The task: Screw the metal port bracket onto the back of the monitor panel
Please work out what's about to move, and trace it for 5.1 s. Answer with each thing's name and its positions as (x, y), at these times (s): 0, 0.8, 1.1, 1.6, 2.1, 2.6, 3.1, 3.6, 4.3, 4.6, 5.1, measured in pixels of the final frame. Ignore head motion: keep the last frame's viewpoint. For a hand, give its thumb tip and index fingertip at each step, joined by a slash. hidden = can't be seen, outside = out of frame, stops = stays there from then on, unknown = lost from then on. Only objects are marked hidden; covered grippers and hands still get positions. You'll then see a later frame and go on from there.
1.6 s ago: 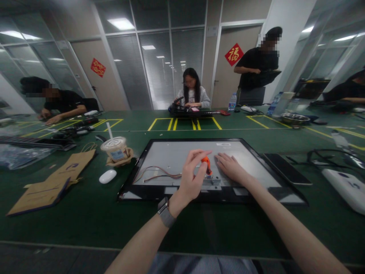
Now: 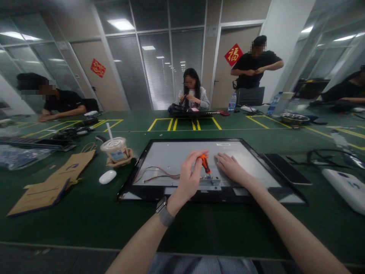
left hand: (201, 159)/(210, 153) (209, 163)/(211, 157) (205, 161)/(212, 154) (208, 162)/(210, 158) (208, 162)/(212, 157) (208, 162)/(211, 157) (203, 159)/(208, 151) (204, 160)/(210, 154) (209, 162)/(212, 157) stops

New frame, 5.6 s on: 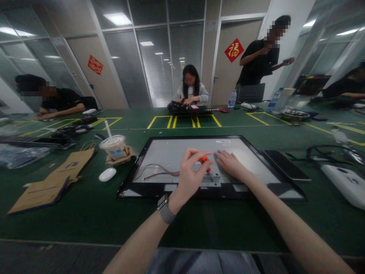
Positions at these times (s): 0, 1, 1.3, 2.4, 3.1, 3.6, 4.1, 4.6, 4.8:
left hand: (210, 160)/(211, 153) (208, 159)/(207, 157) (203, 158)/(207, 150) (206, 158)/(210, 153) (200, 155)/(207, 147) (200, 155)/(207, 148) (204, 155)/(207, 155) (202, 156)/(210, 149) (206, 158)/(210, 152)

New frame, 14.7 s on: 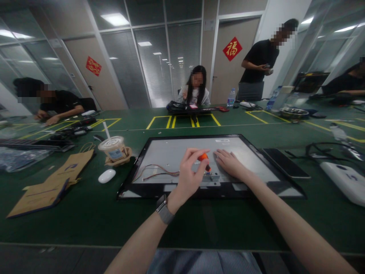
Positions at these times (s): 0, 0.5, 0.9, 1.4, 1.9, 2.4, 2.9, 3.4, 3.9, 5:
left hand: (205, 159)/(210, 152) (201, 157)/(207, 148) (199, 156)/(205, 148) (200, 156)/(207, 147) (205, 158)/(208, 148) (199, 157)/(207, 147) (207, 160)/(210, 153) (206, 160)/(205, 154) (203, 158)/(208, 150) (199, 156)/(206, 146)

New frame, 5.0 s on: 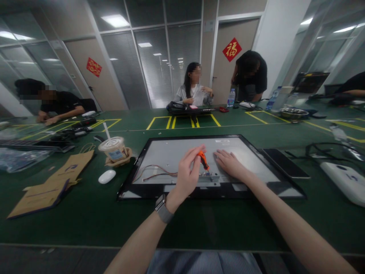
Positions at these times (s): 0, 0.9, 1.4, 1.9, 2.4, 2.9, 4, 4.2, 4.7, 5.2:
left hand: (199, 157)/(206, 147) (199, 156)/(205, 148) (197, 155)/(205, 148) (204, 158)/(209, 150) (202, 156)/(206, 150) (200, 155)/(208, 148) (203, 159)/(209, 151) stops

